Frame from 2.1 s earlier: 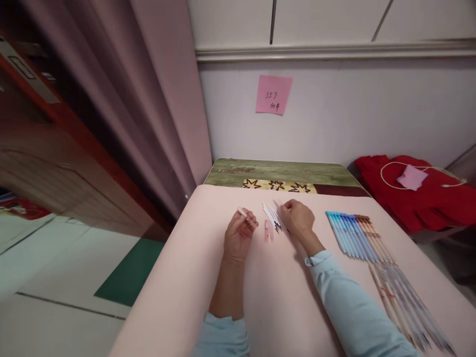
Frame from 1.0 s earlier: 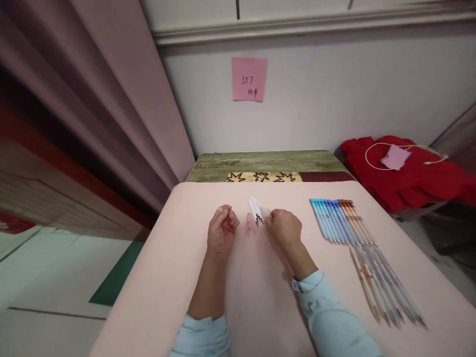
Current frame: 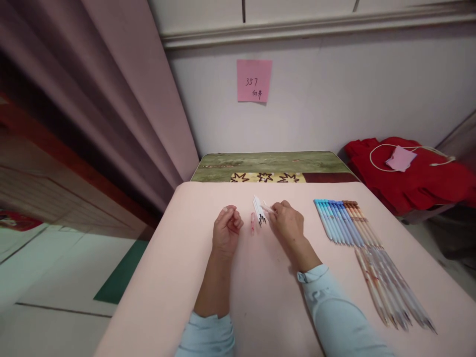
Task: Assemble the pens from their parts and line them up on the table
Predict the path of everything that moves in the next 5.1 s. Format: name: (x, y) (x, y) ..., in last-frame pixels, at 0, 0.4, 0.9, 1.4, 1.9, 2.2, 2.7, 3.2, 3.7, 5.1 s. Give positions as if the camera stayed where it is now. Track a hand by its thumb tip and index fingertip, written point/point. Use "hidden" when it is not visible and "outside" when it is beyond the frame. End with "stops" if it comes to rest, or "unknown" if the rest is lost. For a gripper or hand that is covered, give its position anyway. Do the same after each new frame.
pale pink pen barrel: (268, 209) (272, 208) (268, 210) (269, 209) (269, 211) (268, 204) (247, 211) (248, 210) (244, 220) (243, 214)
white pen refill: hidden hidden hidden hidden (263, 210) (265, 206) (237, 207) (237, 209) (217, 207) (233, 204)
left hand: (235, 210)/(234, 209) (234, 210)/(234, 209) (236, 210)/(235, 209) (235, 210)/(234, 209) (238, 210)/(236, 210) (243, 209)/(242, 210) (242, 209)/(240, 215) (239, 207)/(238, 210) (219, 204)/(218, 208) (233, 205)/(235, 206)
right hand: (275, 212)/(274, 213) (280, 212)/(279, 212) (275, 211)/(274, 214) (277, 214)/(277, 218) (278, 216)/(279, 219) (276, 212)/(276, 216) (248, 215)/(248, 220) (248, 215)/(248, 216) (246, 223)/(245, 224) (245, 221)/(246, 220)

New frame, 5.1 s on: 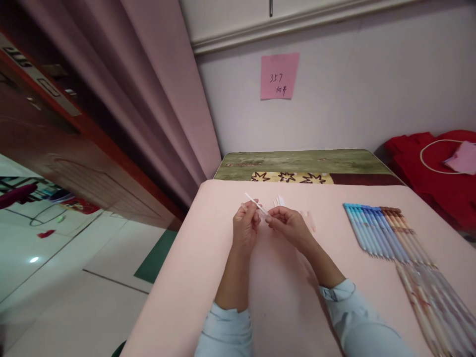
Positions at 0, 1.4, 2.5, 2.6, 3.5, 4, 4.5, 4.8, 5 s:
pale pink pen barrel: (265, 212) (265, 212) (263, 211) (263, 212) (264, 212) (263, 213) (255, 210) (312, 232) (412, 310)
translucent pink pen top: hidden (244, 203) (243, 201) (243, 201) (244, 200) (244, 200) (233, 200) (284, 200) (386, 255)
left hand: (254, 203)/(256, 203) (249, 201)/(250, 201) (249, 202)/(250, 202) (249, 202)/(250, 202) (251, 203)/(251, 202) (251, 203)/(251, 202) (238, 199)/(237, 199) (304, 210)/(297, 209) (416, 273)/(393, 270)

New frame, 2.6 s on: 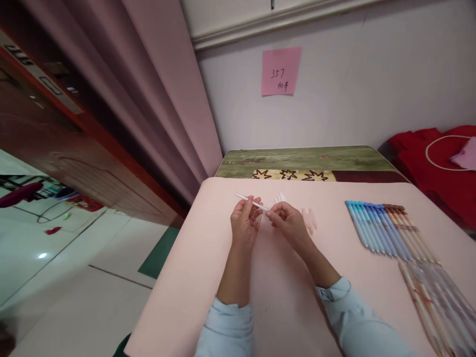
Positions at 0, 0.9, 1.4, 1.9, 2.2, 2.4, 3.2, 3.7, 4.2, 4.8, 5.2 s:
pale pink pen barrel: (264, 209) (265, 209) (264, 210) (257, 207) (314, 229) (415, 307) (412, 311) stops
translucent pink pen top: (245, 198) (245, 197) (246, 197) (234, 197) (286, 197) (388, 252) (393, 272) stops
left hand: (251, 199)/(251, 199) (253, 200)/(253, 199) (253, 200)/(253, 199) (239, 197)/(239, 196) (306, 207)/(298, 206) (419, 270)/(395, 267) (391, 244)/(384, 246) (226, 207)/(224, 206) (227, 203)/(230, 204) (237, 207)/(238, 211) (239, 208)/(240, 213)

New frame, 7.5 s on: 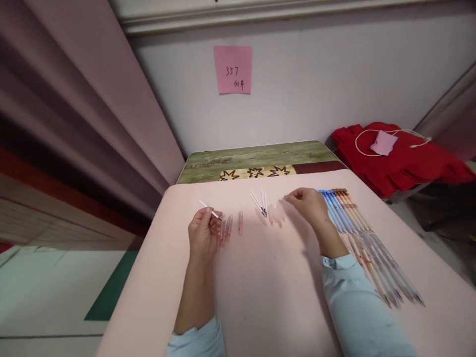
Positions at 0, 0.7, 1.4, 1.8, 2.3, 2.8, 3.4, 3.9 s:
pale pink pen barrel: (281, 211) (280, 213) (239, 219) (238, 226) (237, 226) (233, 218) (262, 191) (258, 192)
white pen refill: (210, 210) (197, 210) (205, 212) (208, 211) (211, 212) (224, 209) (266, 176) (260, 177)
left hand: (212, 208)/(211, 211) (202, 208)/(201, 210) (209, 210)/(208, 212) (212, 210)/(211, 211) (216, 211)/(214, 211) (212, 213)/(214, 210) (235, 227)/(228, 225) (234, 219)/(232, 223)
right hand: (285, 198)/(288, 202) (278, 222)/(291, 225) (244, 223)/(248, 229) (238, 234)/(242, 238) (236, 232)/(241, 238) (239, 225)/(238, 222) (257, 202)/(261, 197) (254, 204)/(257, 200)

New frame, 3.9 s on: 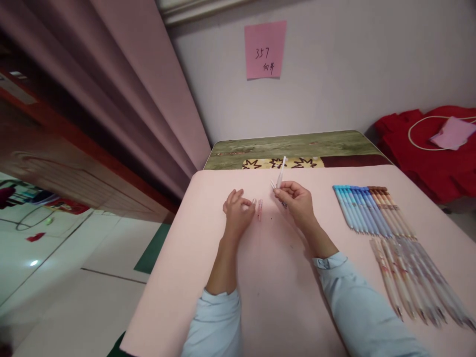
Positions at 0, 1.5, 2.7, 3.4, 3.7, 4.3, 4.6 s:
pale pink pen barrel: (280, 179) (246, 210) (248, 200) (251, 201) (251, 202) (239, 198) (378, 271)
translucent pink pen top: (252, 205) (224, 196) (228, 193) (230, 193) (231, 193) (216, 183) (362, 223)
left hand: (254, 204)/(251, 208) (222, 193)/(222, 194) (234, 193)/(234, 197) (237, 194)/(236, 196) (237, 194)/(236, 195) (224, 185)/(223, 186) (373, 235)/(355, 235)
right hand: (275, 191)/(278, 188) (255, 217)/(253, 216) (255, 202)/(257, 205) (253, 203)/(256, 206) (252, 205)/(256, 208) (237, 222)/(243, 223) (240, 218)/(245, 216)

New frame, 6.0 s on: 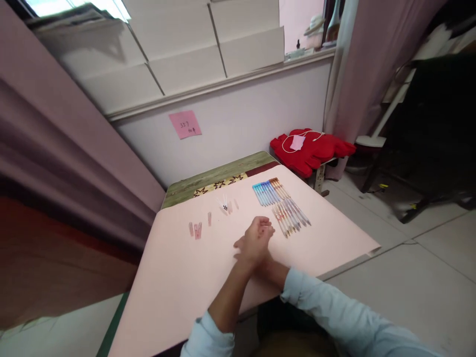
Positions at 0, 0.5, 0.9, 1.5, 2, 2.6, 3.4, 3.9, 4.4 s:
left hand: (271, 230)/(270, 227) (240, 271)/(230, 253) (238, 273)/(231, 258) (237, 275)/(233, 262) (207, 255)/(208, 251) (182, 224)/(183, 223) unknown

